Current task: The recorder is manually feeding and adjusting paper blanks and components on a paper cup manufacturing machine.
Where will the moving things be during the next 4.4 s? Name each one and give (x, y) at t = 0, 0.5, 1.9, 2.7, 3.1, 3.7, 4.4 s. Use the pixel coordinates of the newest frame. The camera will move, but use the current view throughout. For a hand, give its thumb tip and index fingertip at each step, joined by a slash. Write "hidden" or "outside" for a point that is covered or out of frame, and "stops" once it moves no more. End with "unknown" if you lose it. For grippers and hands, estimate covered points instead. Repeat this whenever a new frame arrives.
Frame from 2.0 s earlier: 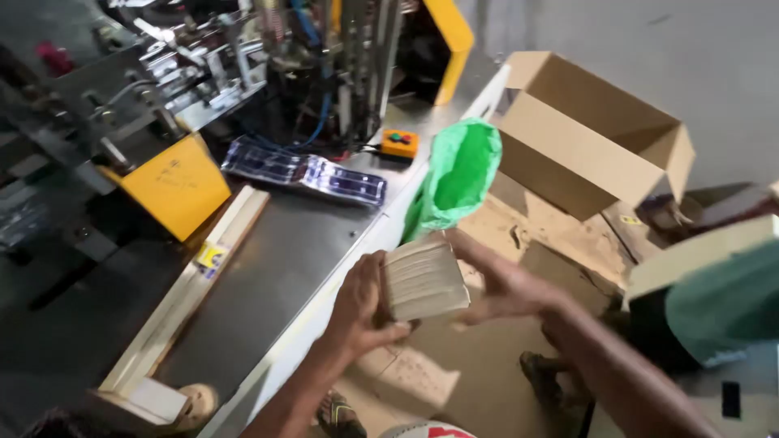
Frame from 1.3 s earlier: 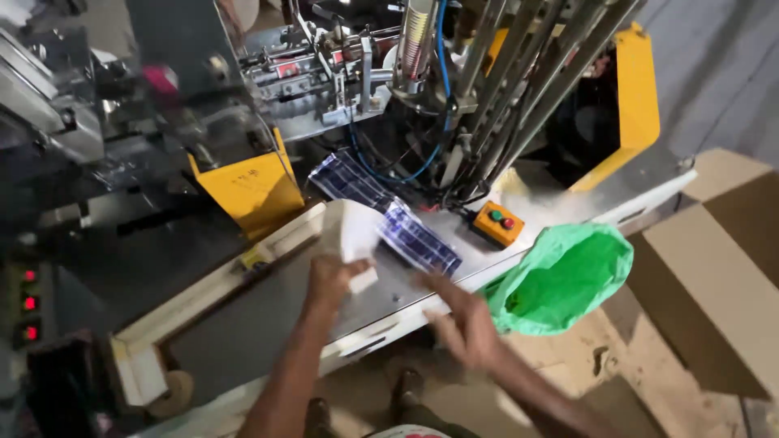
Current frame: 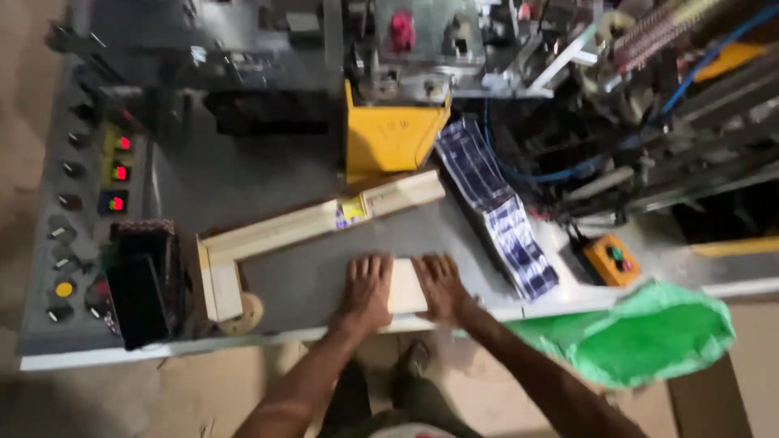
thick stack of white paper blanks: (405, 286) (404, 277) (437, 232) (439, 230) (439, 230) (445, 230) (438, 233)
smaller stack of curved white paper blanks: hidden hidden hidden (361, 279) (339, 275) stops
left hand: (385, 298)/(385, 248) (383, 296)/(388, 244) (426, 243)/(430, 224) (348, 293)/(348, 272) (420, 266)/(413, 213) (430, 221)/(431, 217) (370, 306)/(376, 292)
right hand: (417, 316)/(416, 257) (420, 307)/(419, 244) (450, 251)/(457, 218) (378, 288)/(374, 266) (442, 255)/(455, 211) (456, 247)/(459, 212) (406, 302)/(400, 285)

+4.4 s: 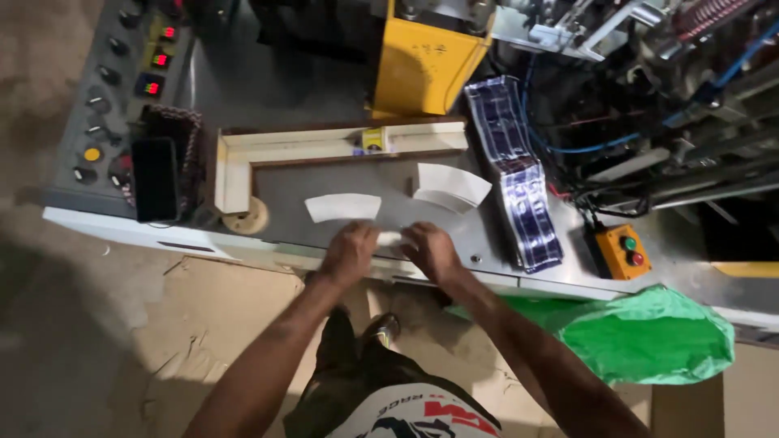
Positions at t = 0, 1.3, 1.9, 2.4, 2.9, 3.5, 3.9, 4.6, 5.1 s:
thick stack of white paper blanks: (450, 187) (460, 189) (454, 185) (454, 185) (467, 187) (457, 186) stops
smaller stack of curved white paper blanks: (342, 207) (342, 207) (342, 207) (359, 205) (356, 202) (356, 202) (356, 202) (363, 203) (355, 200)
left hand: (370, 245)/(379, 233) (445, 182)/(446, 174) (376, 243)/(379, 235) (351, 222)/(345, 185) (454, 179)/(455, 173) (421, 254)/(426, 234) (381, 242)/(387, 232) (383, 225)/(372, 173) (445, 174)/(448, 169)
right hand: (405, 249)/(403, 232) (465, 204)/(475, 172) (405, 242)/(400, 223) (375, 226)/(380, 188) (468, 208)/(480, 173) (446, 263)/(449, 244) (417, 245)/(415, 229) (401, 217)/(414, 179) (464, 205)/(475, 181)

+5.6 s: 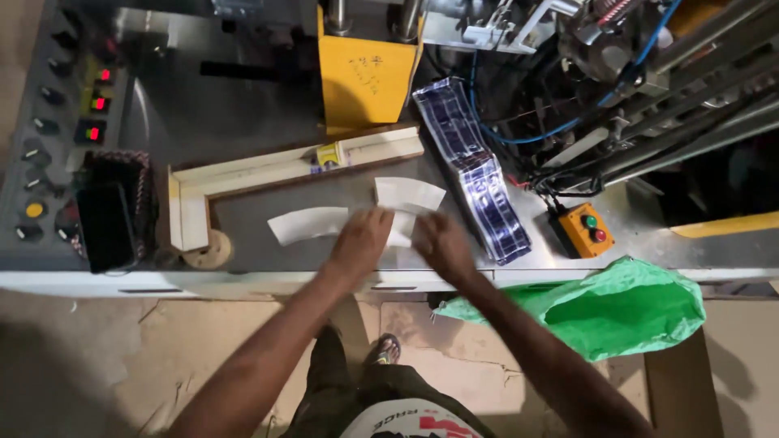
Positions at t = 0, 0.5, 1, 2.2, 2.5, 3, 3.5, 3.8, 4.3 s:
smaller stack of curved white paper blanks: (308, 223) (308, 223) (319, 222) (293, 239) (300, 239) (307, 234) (312, 243) (297, 288) (310, 302)
left hand: (382, 237)/(386, 224) (343, 270)/(346, 261) (304, 238)/(294, 209) (292, 257)/(276, 224) (305, 265)/(281, 231) (310, 252)/(286, 204) (315, 257)/(289, 210) (297, 307)/(258, 287) (246, 350)/(222, 333)
right hand: (417, 245)/(422, 218) (378, 270)/(377, 248) (339, 224)/(355, 223) (312, 254)/(298, 215) (314, 256)/(308, 218) (320, 259)/(314, 224) (327, 263)/(315, 231) (324, 288)/(311, 259) (342, 295)/(329, 275)

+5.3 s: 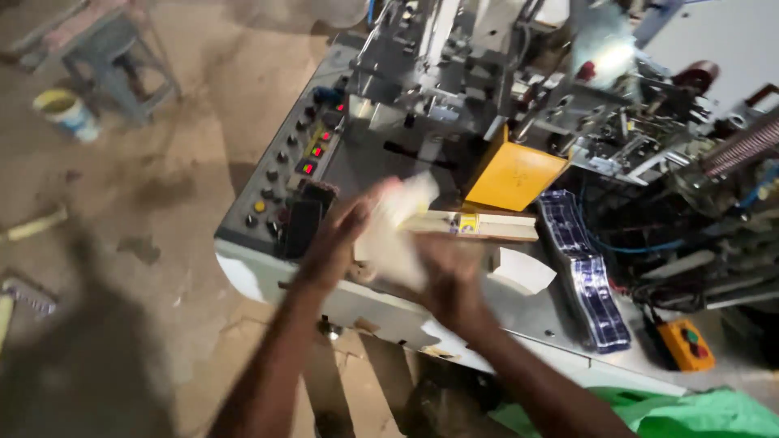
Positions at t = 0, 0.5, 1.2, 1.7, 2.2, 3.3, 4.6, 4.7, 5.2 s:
smaller stack of curved white paper blanks: (393, 231) (370, 248) (451, 191) (530, 283) (432, 191) (419, 273) (434, 171) (435, 124) outside
left hand: (354, 212)/(369, 173) (393, 271)/(380, 233) (440, 195)/(429, 171) (498, 286)/(515, 260) (428, 218)/(415, 206) (410, 281)/(413, 257) (424, 204)/(415, 201) (422, 157)/(416, 151) (358, 105)/(367, 109)
right hand: (463, 270)/(426, 241) (381, 263)/(393, 237) (460, 223)/(486, 184) (548, 206)/(484, 198) (429, 292)/(447, 256) (410, 287)/(426, 250) (434, 184)/(426, 186) (437, 156)/(437, 141) outside

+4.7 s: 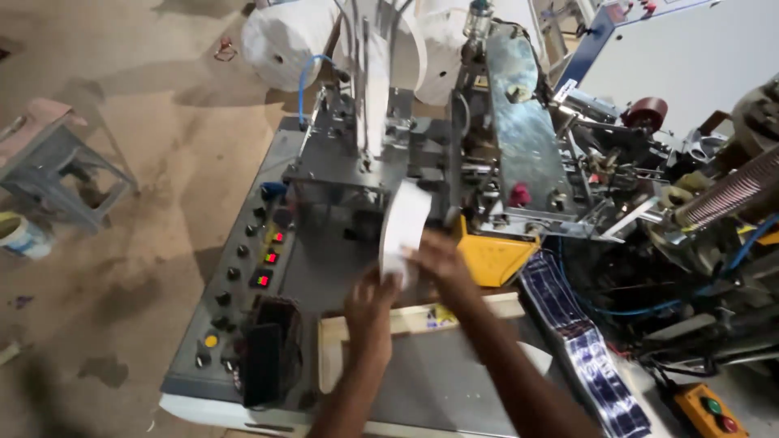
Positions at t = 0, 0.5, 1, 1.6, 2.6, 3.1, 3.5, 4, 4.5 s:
smaller stack of curved white paper blanks: (403, 231) (406, 10) (380, 44) (380, 44) hidden hidden hidden hidden hidden
long stack of pink and yellow paper cups: (728, 195) (728, 195) (728, 195) (728, 195) (728, 195) outside (660, 228) (519, 294) (414, 308)
single yellow paper cup: (444, 315) (444, 315) (444, 315) (444, 315) (444, 315) (444, 315) (454, 301) (432, 310) (342, 319)
left hand: (394, 278)/(388, 261) (314, 225)/(327, 221) (345, 133)/(344, 121) (344, 112)/(341, 108) (352, 281)/(348, 281) (422, 366)/(419, 361) (461, 303)/(456, 296) (424, 325)/(426, 299) (348, 338)/(336, 302)
right hand: (413, 259)/(410, 241) outside (414, 44)/(418, 54) (408, 118)/(403, 113) (644, 286)/(635, 282) (730, 181)/outside unknown

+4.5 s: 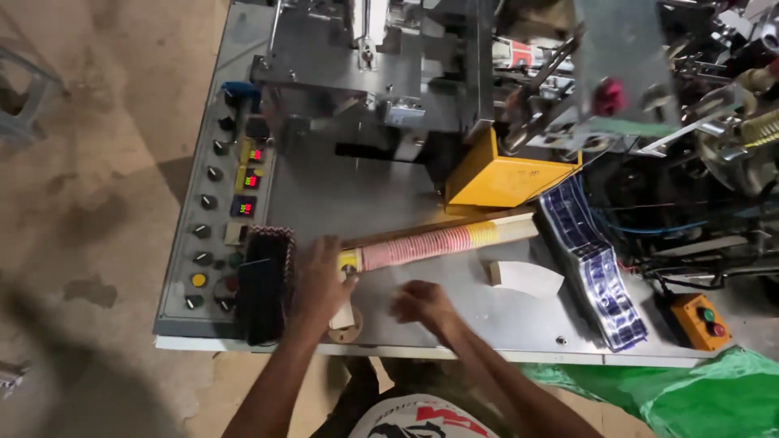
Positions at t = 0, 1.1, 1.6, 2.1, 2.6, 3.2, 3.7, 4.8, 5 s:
long stack of pink and yellow paper cups: (428, 245) (398, 246) (403, 253) (409, 255) (393, 255) stops
single yellow paper cup: (349, 260) (327, 258) (346, 267) stops
short stack of yellow paper cups: hidden hidden hidden hidden (468, 242) (485, 232) stops
clear blue-printed plastic sleeve: hidden hidden hidden hidden hidden (575, 257) (590, 275) (589, 246) (580, 239)
left hand: (356, 277)/(340, 241) (357, 279)/(352, 235) (383, 310)/(377, 266) (447, 267)/(444, 227) (446, 259)/(446, 228) (446, 357)/(435, 338) (498, 357)/(488, 336) (582, 256)/(583, 259) (578, 252)/(573, 256)
right hand: (408, 284)/(404, 284) (454, 232)/(456, 226) (458, 271)/(466, 247) (466, 259)/(465, 228) (465, 254)/(463, 228) (614, 299)/(622, 302) (639, 297)/(629, 296) (598, 244)/(585, 253) (596, 255)/(587, 252)

